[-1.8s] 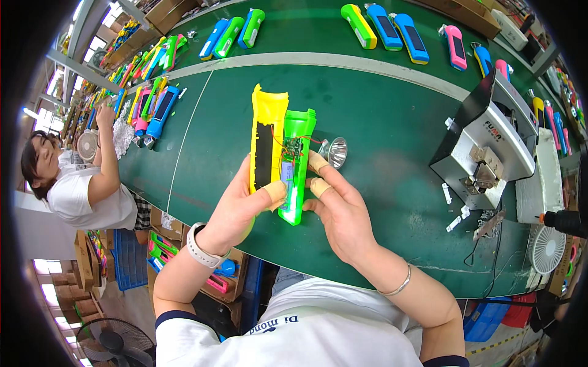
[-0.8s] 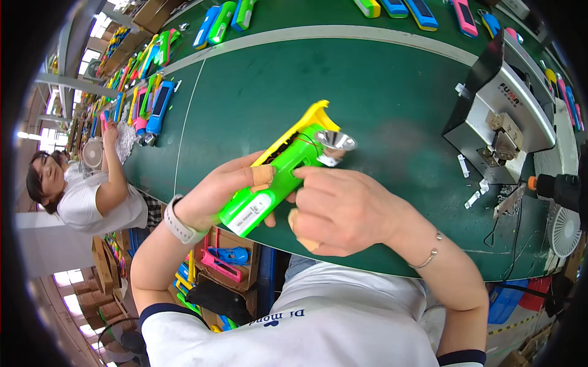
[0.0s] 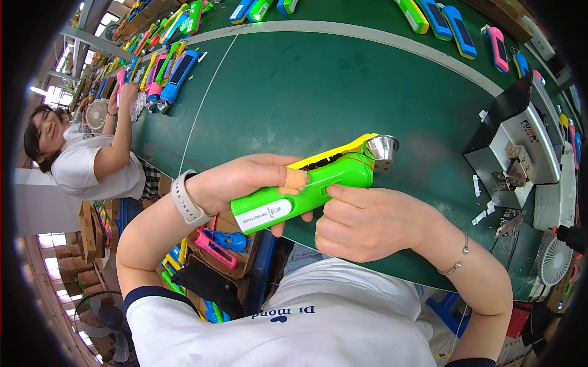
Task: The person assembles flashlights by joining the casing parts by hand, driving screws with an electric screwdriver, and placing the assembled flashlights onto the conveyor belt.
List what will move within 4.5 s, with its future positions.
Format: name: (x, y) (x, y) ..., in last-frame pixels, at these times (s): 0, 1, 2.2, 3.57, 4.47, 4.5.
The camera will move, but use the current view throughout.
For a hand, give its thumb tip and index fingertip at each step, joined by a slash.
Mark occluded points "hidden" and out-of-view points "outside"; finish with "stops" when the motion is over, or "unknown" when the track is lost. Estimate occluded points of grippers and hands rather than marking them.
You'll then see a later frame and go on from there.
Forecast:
yellow and green open flashlight casing: (305, 186) (177, 122) (177, 122) (177, 122) hidden hidden
blue and green flashlight: (287, 5) (287, 5) (287, 5) (367, 88) (407, 154) (407, 153)
black electric screwdriver: (574, 238) (574, 238) (574, 238) (574, 245) (566, 212) (564, 207)
left hand: (300, 171)/(322, 179) (166, 137)/(166, 131) (304, 25)/outside (370, 109)/(396, 87) (433, 192)/(448, 165) (433, 191)/(448, 165)
right hand: (333, 238)/(336, 229) (395, 239)/(403, 239) outside/(502, 364) unknown

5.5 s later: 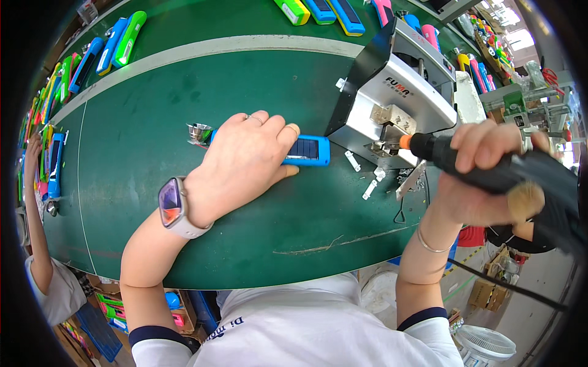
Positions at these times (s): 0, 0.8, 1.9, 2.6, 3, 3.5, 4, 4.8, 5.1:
blue and green flashlight: (271, 148) (271, 144) (261, 199) (263, 195) (265, 190) (256, 96) (277, 3) stops
blue and green flashlight: (129, 39) (129, 39) (129, 39) (129, 39) (129, 39) (129, 39) (142, 29) (262, 173) (262, 175)
black electric screwdriver: (505, 174) (445, 146) (532, 177) (532, 177) (532, 177) (532, 177) (525, 181) (472, 160) (441, 152)
left hand: (286, 173)/(294, 138) (292, 163)/(294, 129) (265, 220)/(257, 187) (254, 204)/(261, 172) (256, 202)/(255, 168) (238, 99)/(251, 77) (145, 35)/(133, 23) (293, 200)/(304, 164) (294, 199)/(305, 165)
right hand: (540, 213)/(532, 119) (421, 163)/(405, 82) (288, 213)/(293, 187) (287, 201)/(291, 170) (287, 201)/(290, 182) (506, 194)/(532, 195) (533, 197)/(527, 122) (492, 165)/(467, 76) (398, 158)/(399, 80)

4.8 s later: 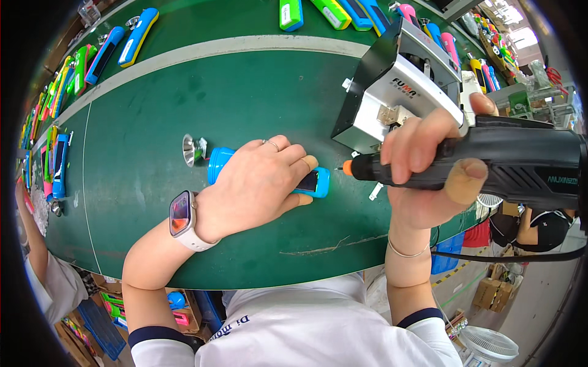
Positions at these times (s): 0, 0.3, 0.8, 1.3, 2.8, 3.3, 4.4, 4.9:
blue and green flashlight: (268, 174) (268, 175) (270, 156) (271, 154) (269, 157) (268, 207) (271, 203) (279, 195)
black electric screwdriver: (478, 163) (446, 156) (509, 180) (476, 173) (445, 150) (515, 184) stops
left hand: (299, 201)/(310, 165) (300, 200)/(311, 166) (291, 178)/(306, 137) (294, 172)/(301, 134) (268, 171)/(274, 139) (265, 224)/(260, 194) (268, 215)/(271, 179) (272, 208)/(274, 173)
right hand: (498, 169)/(473, 79) (405, 162)/(405, 83) (535, 186)/(514, 124) (514, 179)/(495, 90) (449, 186)/(393, 80) (323, 232)/(341, 186) (294, 209)/(299, 181) (303, 208)/(299, 174)

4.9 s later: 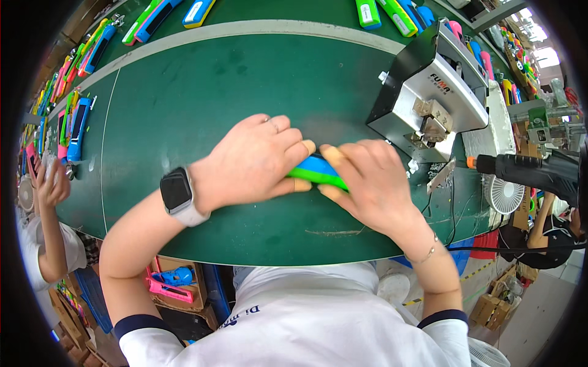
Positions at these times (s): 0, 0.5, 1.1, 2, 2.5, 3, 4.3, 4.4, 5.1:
blue and green flashlight: (312, 169) (307, 165) (299, 115) outside stops
yellow and blue flashlight: (198, 11) (198, 11) (198, 11) (222, 37) (299, 147) (305, 146) (309, 133) stops
black electric screwdriver: (533, 172) (545, 173) (532, 192) (564, 173) (529, 140) (498, 152) (534, 148) (528, 118) (490, 154)
left hand: (298, 186)/(304, 150) (285, 181)/(296, 151) (278, 131)/(291, 103) (269, 44)/(264, 1) (331, 177)/(344, 148) (344, 184)/(352, 154) (324, 161)/(338, 127) (319, 158)/(333, 123) (318, 161)/(332, 129)
right hand: (329, 190)/(330, 153) (547, 185)/(550, 170) (538, 206)/(535, 158) (556, 195)/(539, 117) (552, 164)/(516, 80) (515, 209)/(495, 104) (558, 163)/(535, 99) (551, 114)/(521, 72) (526, 230)/(504, 113)

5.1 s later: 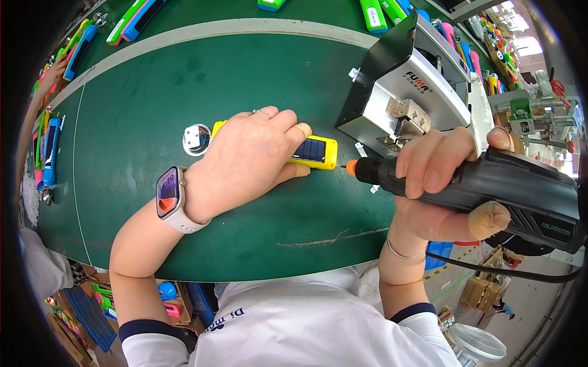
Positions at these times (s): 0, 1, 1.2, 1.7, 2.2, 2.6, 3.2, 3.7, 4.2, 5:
yellow and blue flashlight: (276, 146) (260, 195) (259, 192) (254, 180) (262, 129) outside stops
blue and pink flashlight: (144, 17) (144, 17) (144, 17) (144, 17) (144, 17) outside (260, 166) (277, 153) (277, 151) (278, 143)
black electric screwdriver: (478, 183) (483, 177) (477, 175) (483, 183) (495, 168) (498, 177) (536, 177) (504, 173) (485, 157) (486, 179)
left hand: (290, 169)/(303, 136) (265, 208)/(268, 173) (263, 204)/(264, 170) (252, 175)/(252, 144) (264, 152)/(261, 117) (185, 16)/outside (299, 186)/(314, 156) (302, 185)/(316, 150) (303, 186)/(319, 150) (292, 159)/(299, 123)
right hand: (511, 246)/(493, 121) (516, 204)/(492, 116) (498, 196)/(469, 109) (493, 194)/(468, 115) (494, 182)/(470, 114) (471, 182)/(454, 124) (535, 239)/(531, 112) (534, 221)/(506, 93) (498, 220)/(423, 92) (518, 249)/(504, 110)

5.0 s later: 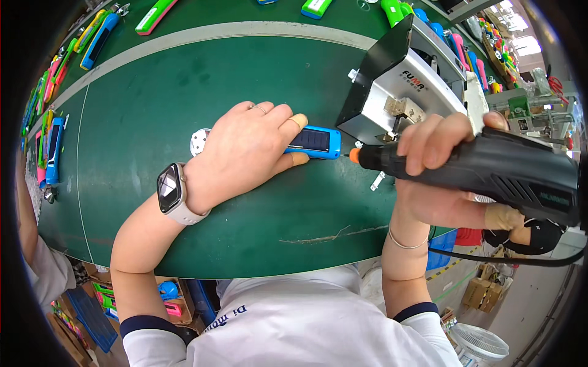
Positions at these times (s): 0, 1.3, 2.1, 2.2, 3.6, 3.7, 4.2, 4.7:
blue and pink flashlight: (278, 140) (275, 131) (280, 126) (278, 125) (285, 151) (290, 150) outside outside
green and pink flashlight: (157, 15) (157, 15) (157, 15) (157, 15) (157, 15) (157, 15) outside (284, 151)
black electric screwdriver: (478, 169) (472, 172) (478, 166) (475, 161) (555, 168) (555, 168) (538, 188) (554, 151)
left hand: (292, 158)/(298, 124) (263, 150)/(267, 108) (281, 144)/(275, 112) (278, 145)/(273, 112) (282, 172)/(271, 143) (287, 169)/(280, 141) (182, 19)/(162, 13) (321, 189)/(333, 155)
right hand: (515, 240)/(495, 104) (504, 224)/(476, 117) (497, 217)/(466, 118) (497, 213)/(466, 116) (300, 159)/(305, 146) (302, 167)/(306, 143) (507, 179)/(527, 183) (541, 143)/(528, 83)

